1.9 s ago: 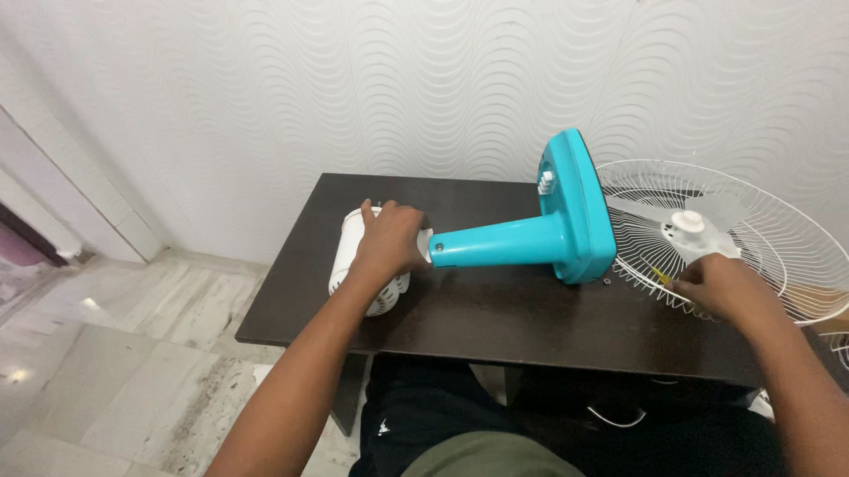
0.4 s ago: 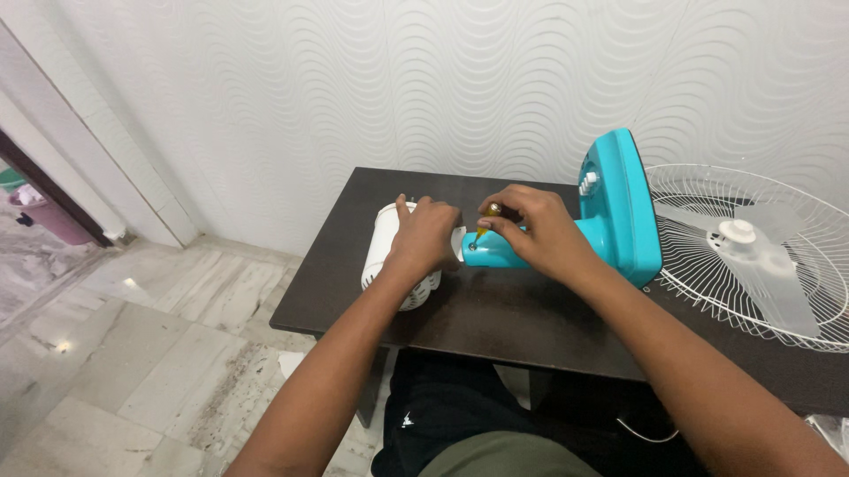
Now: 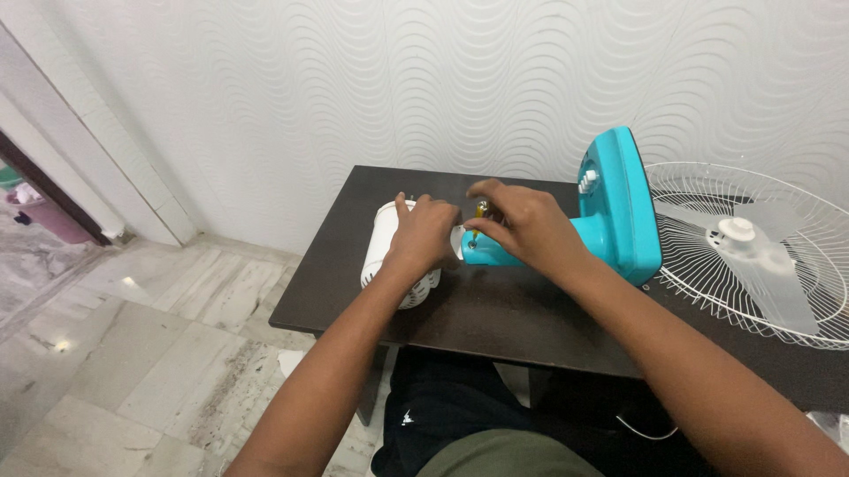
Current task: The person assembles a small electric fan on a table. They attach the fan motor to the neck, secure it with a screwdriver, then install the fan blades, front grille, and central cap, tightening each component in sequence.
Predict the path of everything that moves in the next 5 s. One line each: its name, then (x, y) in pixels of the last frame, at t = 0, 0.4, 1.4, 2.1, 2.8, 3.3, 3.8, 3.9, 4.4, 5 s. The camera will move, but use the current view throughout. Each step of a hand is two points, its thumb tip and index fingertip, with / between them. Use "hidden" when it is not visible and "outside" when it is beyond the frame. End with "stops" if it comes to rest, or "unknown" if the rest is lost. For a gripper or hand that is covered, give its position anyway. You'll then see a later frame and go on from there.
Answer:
turquoise fan stand with white motor: (511, 254) (510, 253) (510, 259) (533, 242) (531, 244) (537, 242) (531, 240) (528, 242) (509, 230) (510, 211)
yellow screwdriver: (479, 217) (473, 227) (493, 220) (740, 275) (704, 288) stops
left hand: (450, 262)/(452, 229) (450, 268)/(456, 231) (448, 267)/(453, 235) (459, 275)/(453, 238) (450, 275)/(453, 235) (462, 293)/(469, 220) (427, 315)/(416, 248) (426, 308)/(413, 245) (428, 303)/(412, 245) (467, 237)/(465, 203)
right hand: (470, 227)/(473, 196) (472, 222)/(455, 201) (461, 233)/(504, 222) (730, 289)/(753, 286) (638, 309)/(635, 288) (623, 335)/(613, 316) (588, 301)/(570, 306) (566, 292)/(562, 287) (525, 248)/(520, 209) (523, 231)/(528, 207)

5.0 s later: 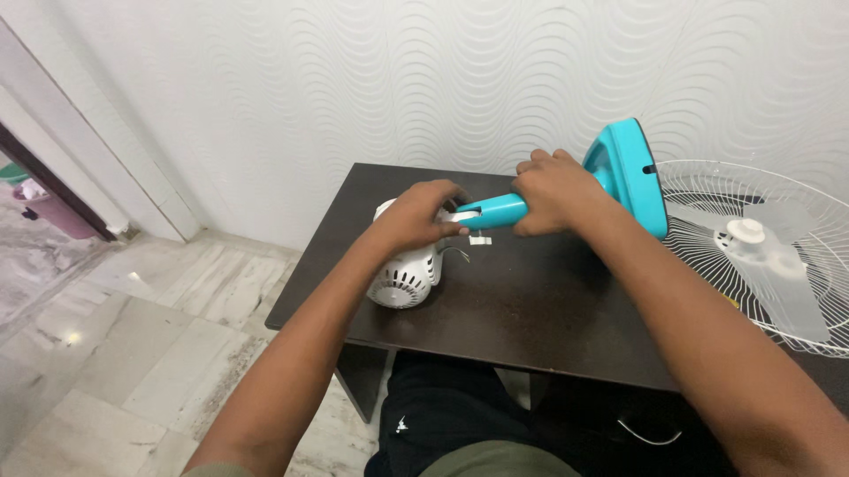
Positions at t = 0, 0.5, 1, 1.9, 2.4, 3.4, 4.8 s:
turquoise fan stand with white motor: (512, 209) (516, 203) (532, 198) (526, 196) (515, 185) stops
left hand: (467, 236)/(466, 201) (472, 221)/(464, 203) (476, 218)/(465, 199) (472, 214)/(462, 200) (468, 208)/(447, 196) stops
right hand: (525, 230)/(531, 205) (499, 225)/(492, 194) (479, 227)/(481, 241) (512, 280)/(493, 273) (475, 250)/(475, 238) (468, 226)/(473, 217) (468, 230)/(473, 215)

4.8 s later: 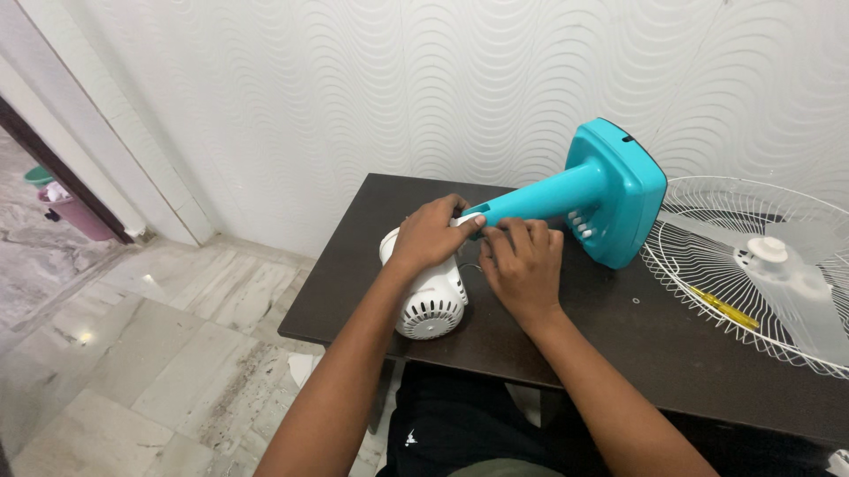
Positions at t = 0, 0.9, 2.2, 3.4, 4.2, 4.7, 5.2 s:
right hand: (484, 244)/(489, 230) (480, 246)/(488, 233) (474, 259)/(490, 229) (481, 254)/(495, 229) (471, 266)/(487, 255) (474, 260)/(483, 230) (476, 262)/(486, 234)

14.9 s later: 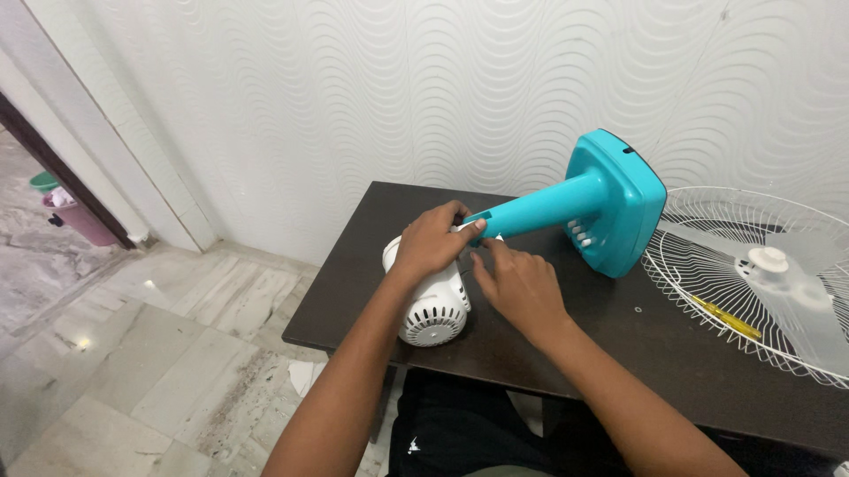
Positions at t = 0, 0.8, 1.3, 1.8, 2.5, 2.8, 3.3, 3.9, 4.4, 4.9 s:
right hand: (475, 259)/(486, 244) (480, 261)/(484, 249) (485, 269)/(486, 244) (475, 265)/(483, 245) (472, 286)/(484, 271) (481, 272)/(479, 249) (494, 268)/(485, 243) (484, 272)/(482, 242) (478, 275)/(486, 247) (545, 231)/(527, 193)

